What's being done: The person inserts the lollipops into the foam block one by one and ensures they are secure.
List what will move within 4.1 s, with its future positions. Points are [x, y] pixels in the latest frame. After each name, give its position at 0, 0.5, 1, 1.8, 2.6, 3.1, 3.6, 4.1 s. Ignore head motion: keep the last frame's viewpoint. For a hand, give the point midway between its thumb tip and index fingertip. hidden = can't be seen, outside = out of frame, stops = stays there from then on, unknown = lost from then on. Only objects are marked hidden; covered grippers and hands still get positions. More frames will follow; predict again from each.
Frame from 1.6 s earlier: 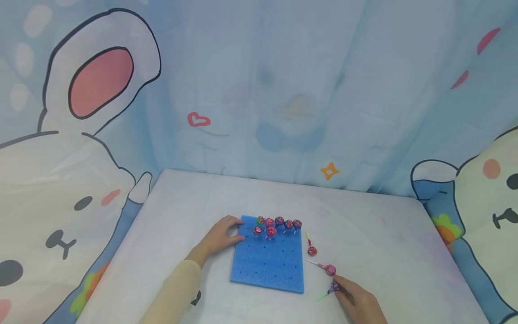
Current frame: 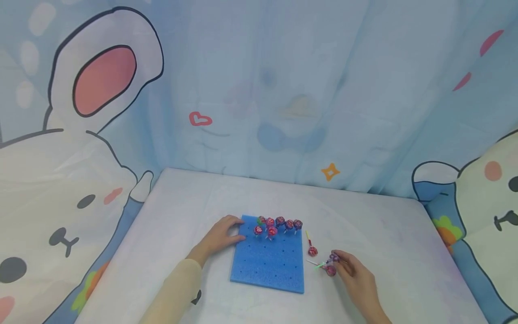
purple lollipop with green stick: [333, 257] [321, 241] [307, 233] [294, 232] [289, 233] [289, 234] [289, 233] [295, 233]
right hand: [347, 253] [334, 239] [320, 231] [306, 230] [302, 232] [301, 233] [304, 233] [325, 237]

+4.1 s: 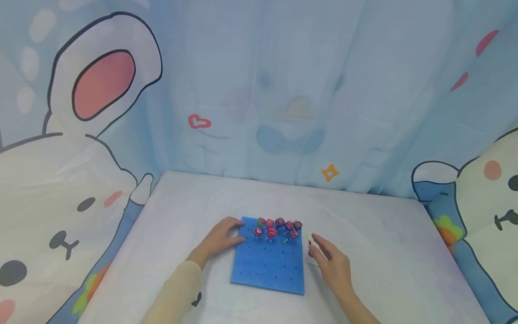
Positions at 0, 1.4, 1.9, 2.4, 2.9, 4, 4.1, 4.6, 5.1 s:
pink lollipop with white stick: hidden [331, 269] [331, 269] [331, 268] [329, 261] [311, 251] [309, 249] [302, 243] [297, 239]
right hand: [324, 238] [342, 266] [342, 267] [341, 265] [340, 257] [321, 247] [320, 246] [313, 241] [310, 237]

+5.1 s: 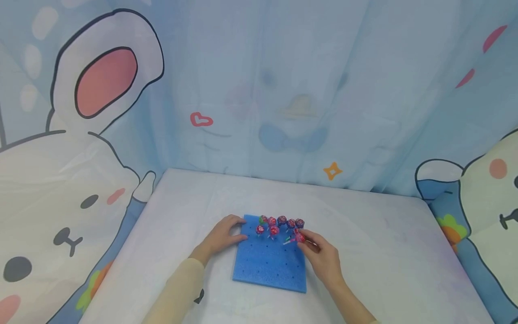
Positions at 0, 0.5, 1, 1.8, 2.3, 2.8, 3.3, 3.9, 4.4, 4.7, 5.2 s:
right hand: [312, 235] [311, 238] [310, 239] [305, 239] [303, 240] [303, 241] [306, 240] [321, 239] [327, 238] [330, 239] [328, 242]

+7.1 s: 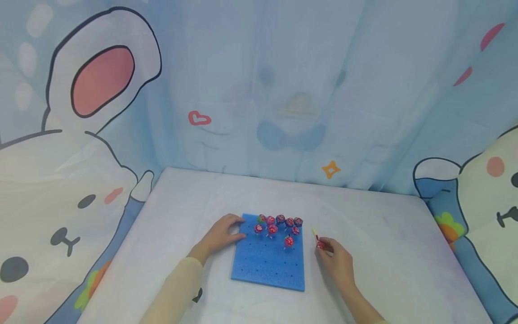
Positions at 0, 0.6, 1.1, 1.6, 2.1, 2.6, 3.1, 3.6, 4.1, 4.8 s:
red lollipop with yellow stick: [320, 245] [316, 247] [314, 246] [309, 250] [305, 254] [303, 258] [303, 259] [302, 258] [292, 255] [288, 254]
right hand: [331, 241] [328, 244] [327, 242] [322, 247] [318, 250] [313, 254] [315, 255] [312, 254] [303, 251] [299, 250]

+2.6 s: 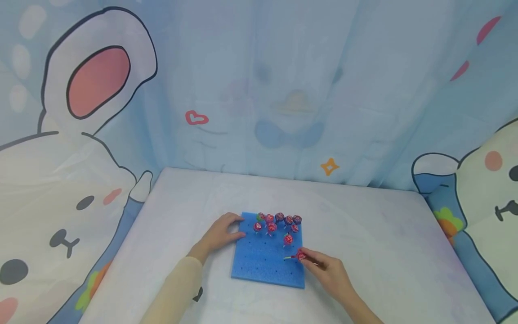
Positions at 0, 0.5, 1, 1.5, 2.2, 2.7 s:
red lollipop with yellow stick: [301, 256] [301, 257] [300, 256] [290, 253] [286, 252] hidden
right hand: [313, 252] [314, 253] [312, 251] [302, 248] [298, 248] unknown

